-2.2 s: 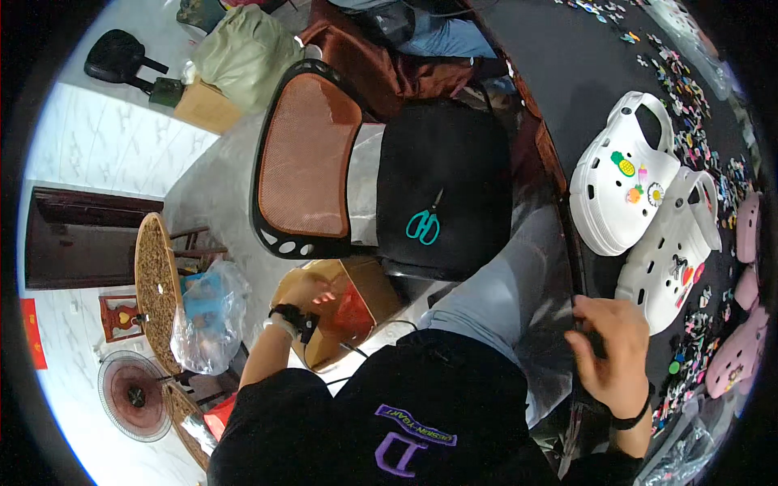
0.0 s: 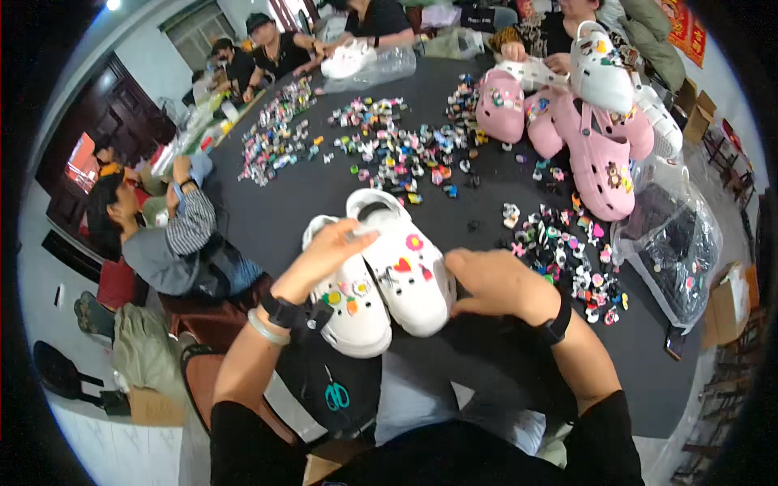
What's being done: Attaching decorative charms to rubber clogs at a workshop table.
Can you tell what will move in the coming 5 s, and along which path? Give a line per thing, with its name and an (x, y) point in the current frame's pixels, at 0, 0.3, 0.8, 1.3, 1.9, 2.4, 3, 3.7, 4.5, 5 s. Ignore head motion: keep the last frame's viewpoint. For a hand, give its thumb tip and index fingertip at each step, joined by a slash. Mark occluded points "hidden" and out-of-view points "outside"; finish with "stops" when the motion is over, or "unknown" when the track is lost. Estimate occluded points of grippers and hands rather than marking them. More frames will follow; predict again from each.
white clog with pineapple and carrot charms: (346, 292) (348, 291) (343, 289) (364, 286) (363, 289) (365, 289) (370, 289) (367, 290) (355, 291) (357, 291)
white clog with bow and lipstick charms: (404, 265) (404, 263) (401, 262) (420, 250) (415, 244) stops
white daisy charm: (360, 288) (361, 288) (358, 291) (387, 281) (384, 287) (386, 291) hidden hidden (487, 207) (487, 207)
small pale pink charm: (343, 287) (343, 287) (338, 289) (364, 284) (365, 293) (367, 294) (366, 296) (365, 293) (361, 292) hidden
pink flower charm: (415, 242) (417, 241) (419, 240) (435, 224) stops
red heart charm: (402, 265) (405, 264) (408, 262) (430, 246) hidden hidden (426, 247) stops
left hand: (373, 237)/(370, 239) (365, 248)/(357, 237) (353, 261)/(361, 244) (374, 254)/(377, 234) (383, 268)/(374, 281) (387, 284)/(386, 290) (379, 278)/(385, 287) (387, 276)/(386, 286) (393, 270)/(382, 285) (395, 260)/(391, 276)
right hand: (455, 309)/(458, 271) (458, 307)/(458, 268) (452, 306)/(463, 267) (464, 281)/(471, 247) (379, 309)/(396, 283) (378, 306)/(398, 289) (401, 282)/(409, 283) (450, 243)/(459, 236) (365, 312)/(384, 285) (368, 297)/(385, 291)

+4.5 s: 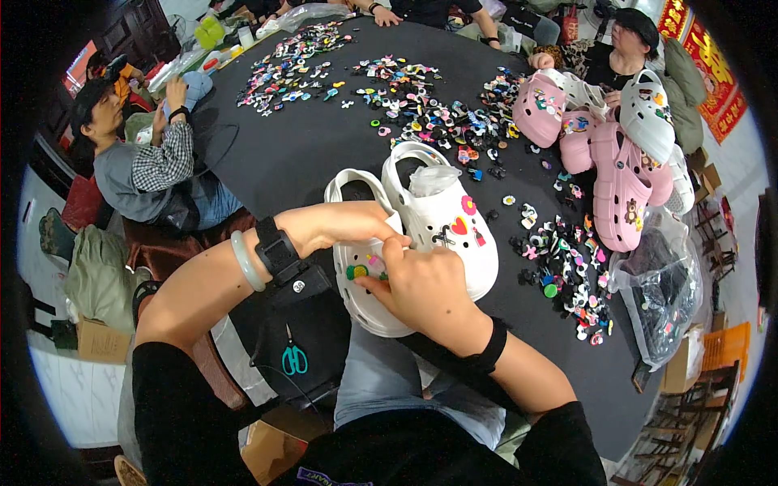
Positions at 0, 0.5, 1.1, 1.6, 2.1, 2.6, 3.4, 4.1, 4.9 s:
pink flower charm: (468, 205) (468, 205) (468, 205) (468, 205) (468, 205) (467, 215) (476, 210) (506, 216) (506, 216)
red heart charm: (459, 226) (459, 226) (459, 226) (459, 226) (459, 226) (450, 234) (443, 233) (437, 232) (444, 231)
left hand: (412, 243)/(394, 256) (414, 232)/(403, 248) (409, 223)/(401, 247) (407, 223)/(392, 245) (409, 208)/(413, 186) (425, 213)/(429, 193) (423, 213)/(416, 201) (350, 213)/(351, 202) (392, 229)/(383, 242)
right hand: (369, 283)/(398, 257) (375, 266)/(397, 263) (453, 239)/(460, 239) (502, 224)/(517, 229) (460, 263)/(488, 222) (466, 230)/(480, 224) (477, 198)/(465, 211) (507, 206)/(507, 203) (446, 240)/(463, 231)

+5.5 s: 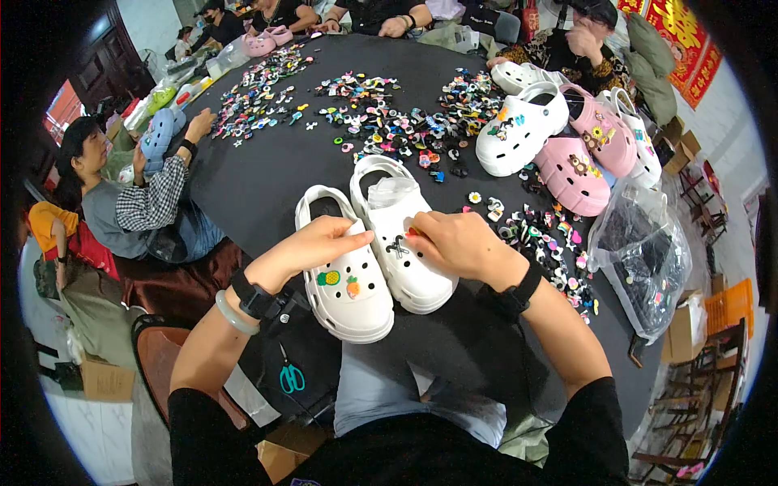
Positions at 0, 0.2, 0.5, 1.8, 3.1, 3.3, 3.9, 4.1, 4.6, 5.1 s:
red heart charm: (412, 233) (411, 236) (406, 227) (400, 225) (408, 212) (410, 210) (444, 216) stops
left hand: (368, 238)/(360, 254) (365, 241)/(359, 252) (371, 240)/(355, 256) (384, 218)/(336, 244) (392, 221)/(343, 241) (389, 222)/(340, 242) (376, 227)/(332, 242) (371, 239)/(345, 256) (378, 240)/(363, 256) (373, 242)/(354, 259)
right hand: (411, 242)/(417, 229) (407, 248)/(426, 227) (403, 239)/(409, 222) (407, 233)/(406, 220) (405, 217)/(418, 225) (409, 196)/(417, 214) (468, 215)/(464, 208) (445, 259)/(442, 246) (377, 322)/(397, 313) (423, 273)/(422, 238)

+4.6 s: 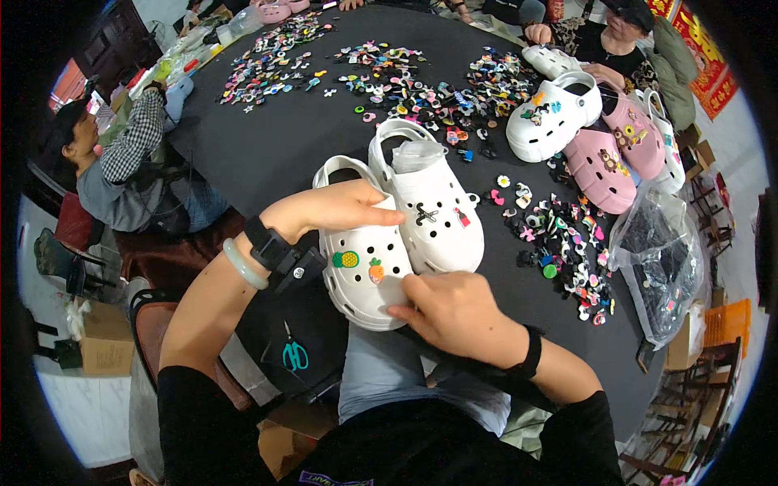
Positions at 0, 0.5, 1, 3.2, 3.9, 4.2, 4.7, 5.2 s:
white clog with pineapple and carrot charms: (363, 247) (363, 249) (361, 250) (355, 247) (345, 247) (347, 246) (352, 248) (356, 249)
left hand: (403, 219)/(385, 235) (398, 221)/(374, 238) (385, 223)/(365, 236) (387, 316)/(322, 253) (365, 313)/(313, 248) (366, 316)/(316, 250) (366, 318)/(317, 251) (376, 323)/(316, 252)
right hand: (399, 309)/(422, 300) (451, 259)/(453, 220) (437, 266)/(436, 233) unknown

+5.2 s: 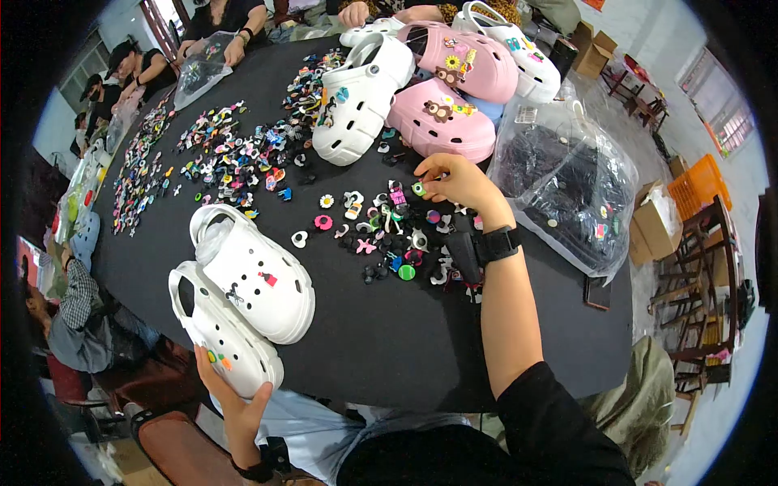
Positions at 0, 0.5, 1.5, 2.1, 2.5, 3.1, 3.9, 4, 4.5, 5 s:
white clog with bow and lipstick charms: (255, 275) (255, 275) (255, 275) (265, 266) (269, 267) (265, 280) (263, 281) (263, 280) (266, 276) (260, 270)
magenta square charm: (397, 196) (397, 196) (274, 243) (264, 239) (262, 252) (260, 261) stops
left hand: (268, 386)/(198, 348) (273, 383)/(203, 349) (217, 355)/(198, 321) (243, 256)/(237, 230) (256, 251)/(257, 244) (247, 261)/(256, 246) (242, 263)/(251, 247) (242, 261)/(251, 245) (251, 255)/(253, 246) (198, 275)/(198, 256)
right hand: (426, 189)/(419, 176) (427, 182)/(420, 169) (279, 247)/(277, 239) (269, 239)/(271, 234) (267, 247)/(274, 245) (256, 262)/(267, 250) (253, 266)/(259, 214) (253, 263)/(261, 214) (388, 346)/(379, 341) (364, 241)/(356, 227)

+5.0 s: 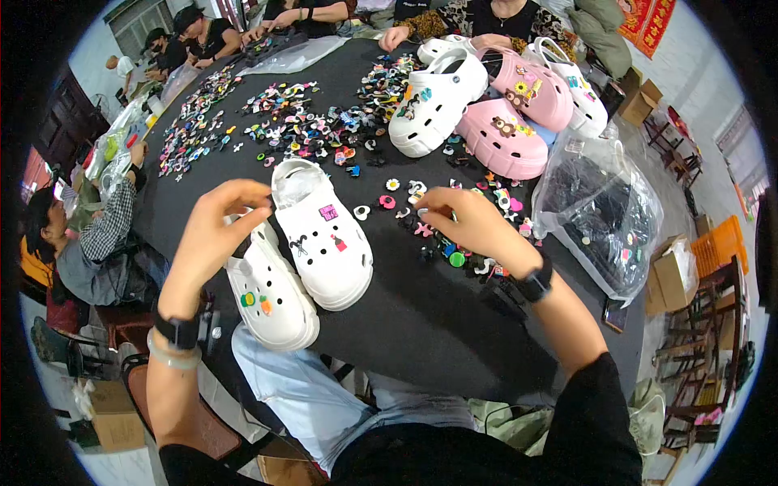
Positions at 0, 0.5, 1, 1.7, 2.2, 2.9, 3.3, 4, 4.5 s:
white clog with pineapple and carrot charms: (270, 286) (270, 286) (270, 286) (264, 284) (265, 300) (259, 305) (260, 305) (257, 270) (264, 264)
pink flower charm: (387, 202) (391, 204) (410, 242) (365, 298) (288, 296) (270, 301) (264, 305) (274, 250) (279, 244)
left hand: (264, 217)/(268, 200) (228, 298)/(228, 283) (236, 299)/(234, 276) (278, 263)/(274, 275) (277, 268)/(282, 291) (257, 276)/(270, 299) (257, 283)/(265, 305) (269, 241)/(250, 259) (277, 219)/(287, 208)
right hand: (426, 223)/(420, 210) (397, 207)/(390, 202) (413, 242)/(406, 237) (363, 302)/(359, 291) (284, 303)/(290, 293) (263, 304)/(283, 283) (259, 311)/(275, 290) (369, 361)/(365, 350) (375, 358)/(370, 355)

